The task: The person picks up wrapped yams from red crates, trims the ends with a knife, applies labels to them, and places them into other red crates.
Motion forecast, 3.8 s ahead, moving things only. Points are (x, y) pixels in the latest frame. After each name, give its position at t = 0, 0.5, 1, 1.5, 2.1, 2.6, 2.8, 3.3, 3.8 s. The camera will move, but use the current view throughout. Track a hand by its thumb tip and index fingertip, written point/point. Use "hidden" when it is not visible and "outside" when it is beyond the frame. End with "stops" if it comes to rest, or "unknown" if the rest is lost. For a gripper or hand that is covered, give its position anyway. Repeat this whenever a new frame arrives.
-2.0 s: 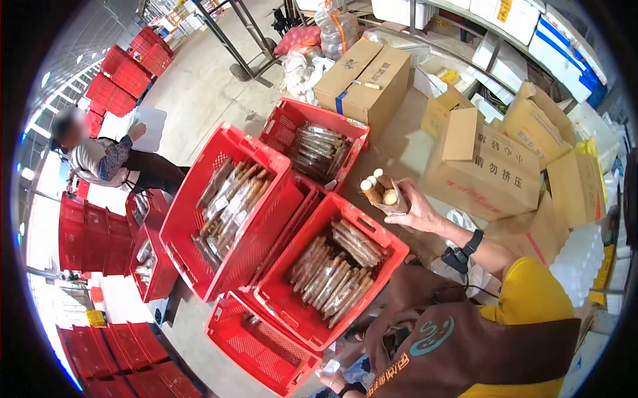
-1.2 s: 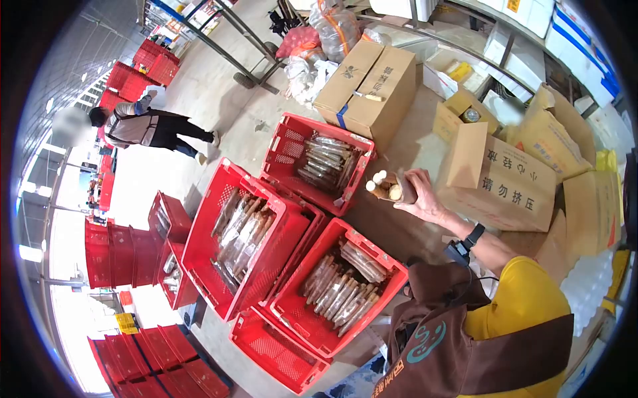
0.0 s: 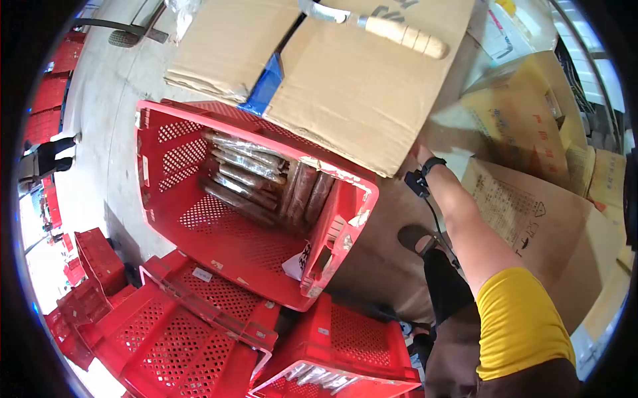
plastic-wrapped yam bundle: (428, 189) (401, 153) (401, 153) (401, 153) (401, 153) hidden hidden hidden hidden
small white label: (434, 178) (407, 137) (414, 140) (421, 142) (398, 369) (294, 377) (294, 371) (293, 378) (294, 378)
left hand: (355, 331)/(355, 324) (342, 372)/(343, 362) (357, 324)/(356, 317) (336, 376)/(333, 369) outside outside outside outside outside
right hand: (401, 128)/(398, 132) (423, 178)/(425, 177) (412, 129)/(415, 128) (426, 142)/(425, 142) (402, 373)/(399, 368) (290, 380)/(289, 378) (291, 374)/(290, 372) (300, 382)/(296, 379) (292, 382)/(281, 373)

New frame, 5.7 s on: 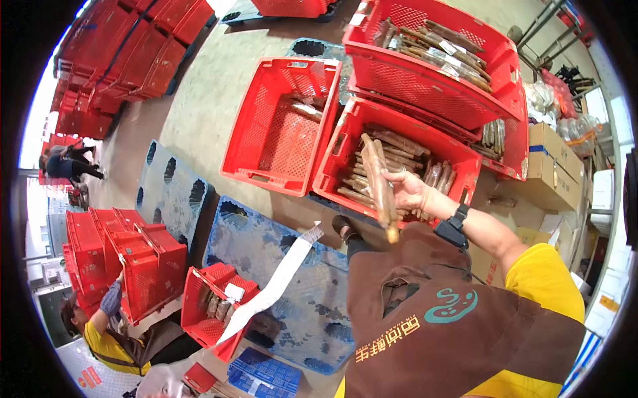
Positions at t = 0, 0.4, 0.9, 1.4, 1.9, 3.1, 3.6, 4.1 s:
plastic-wrapped yam bundle: (380, 187) (348, 177) (292, 152) (279, 137) (274, 139) stops
long white strip of labels: (261, 298) (193, 305) (156, 287) (264, 203) (261, 202) (364, 219) (363, 218) (354, 216)
small white label: hidden hidden (287, 141) (278, 131) (274, 140) stops
left hand: (151, 391)/(143, 388) (145, 338)/(145, 329) (163, 279)/(162, 275) (272, 214)/(276, 211) (264, 202)/(269, 200) (372, 227)/(380, 228) (373, 227)/(379, 226) (364, 224)/(371, 223)
right hand: (377, 170)/(364, 181) (348, 158)/(333, 170) (284, 143)/(282, 151) (270, 134)/(271, 135) (258, 141)/(270, 143) (381, 162)/(377, 159) (379, 160)/(380, 153) (378, 171)/(379, 157)

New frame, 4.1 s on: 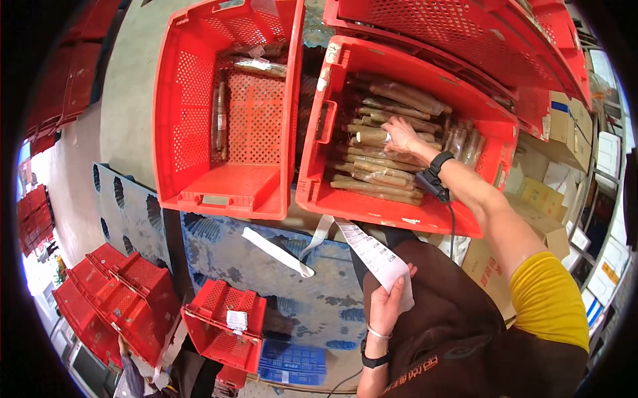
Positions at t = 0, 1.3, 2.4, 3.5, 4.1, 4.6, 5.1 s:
plastic-wrapped yam bundle: (384, 136) (195, 172) (232, 120) stops
long white strip of labels: (381, 260) (281, 303) (231, 248) (375, 258) (376, 254) (374, 250) (371, 250)
small white label: (389, 136) (222, 125) (180, 121) hidden hidden hidden hidden
small white label: hidden hidden hidden (392, 268) (384, 142) stops
left hand: (401, 278)/(408, 266) (260, 300)/(270, 285) (239, 259)/(244, 245) (397, 281)/(403, 273) (398, 279)/(401, 270) (397, 273)/(401, 261) (395, 270)/(399, 259)
right hand: (388, 148)/(385, 126) (195, 118)/(202, 136) (200, 155)/(204, 148) (400, 245)/(386, 243) (395, 163)/(384, 146) (385, 155)/(387, 137) (401, 159)/(414, 144)

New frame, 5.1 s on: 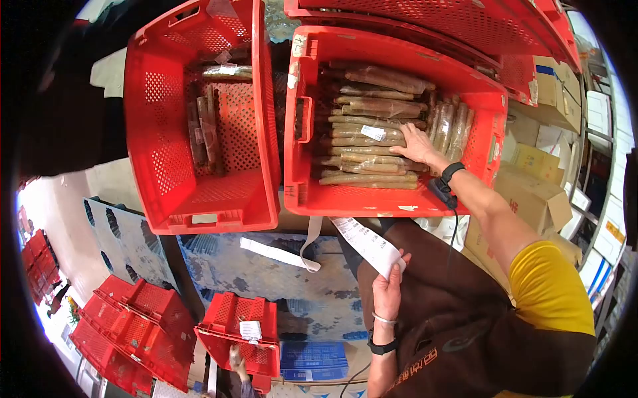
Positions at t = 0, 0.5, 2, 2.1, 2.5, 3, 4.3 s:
plastic-wrapped yam bundle: (374, 133) (369, 146) (453, 141) (458, 138) (446, 137) (434, 153) (228, 127)
long white strip of labels: (371, 247) (374, 246) (467, 319) (545, 322) outside outside (235, 266)
small white label: (373, 132) (360, 139) hidden hidden (453, 149) (449, 134) (229, 119)
left hand: (398, 264)/(401, 252) (401, 263)/(405, 251) (556, 372)/(555, 363) (542, 364)/(549, 352) outside outside (244, 276)/(246, 260)
right hand: (389, 145)/(401, 127) (359, 155)/(368, 137) (447, 175)/(452, 137) (448, 176)/(454, 139) (447, 169)/(452, 131) (451, 167)/(429, 144) (187, 164)/(194, 152)

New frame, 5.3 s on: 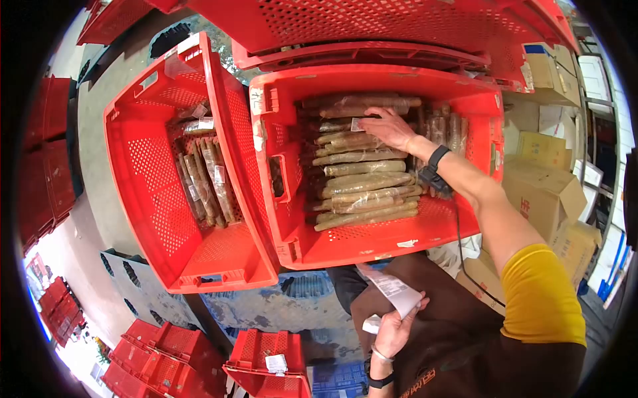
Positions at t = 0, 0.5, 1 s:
small white label: (358, 124) (361, 129) (367, 147)
left hand: (416, 311)/(422, 298) (426, 295)/(430, 283) (419, 296)/(422, 283)
right hand: (370, 134)/(361, 127) (368, 154)/(361, 131) (364, 153)/(357, 137)

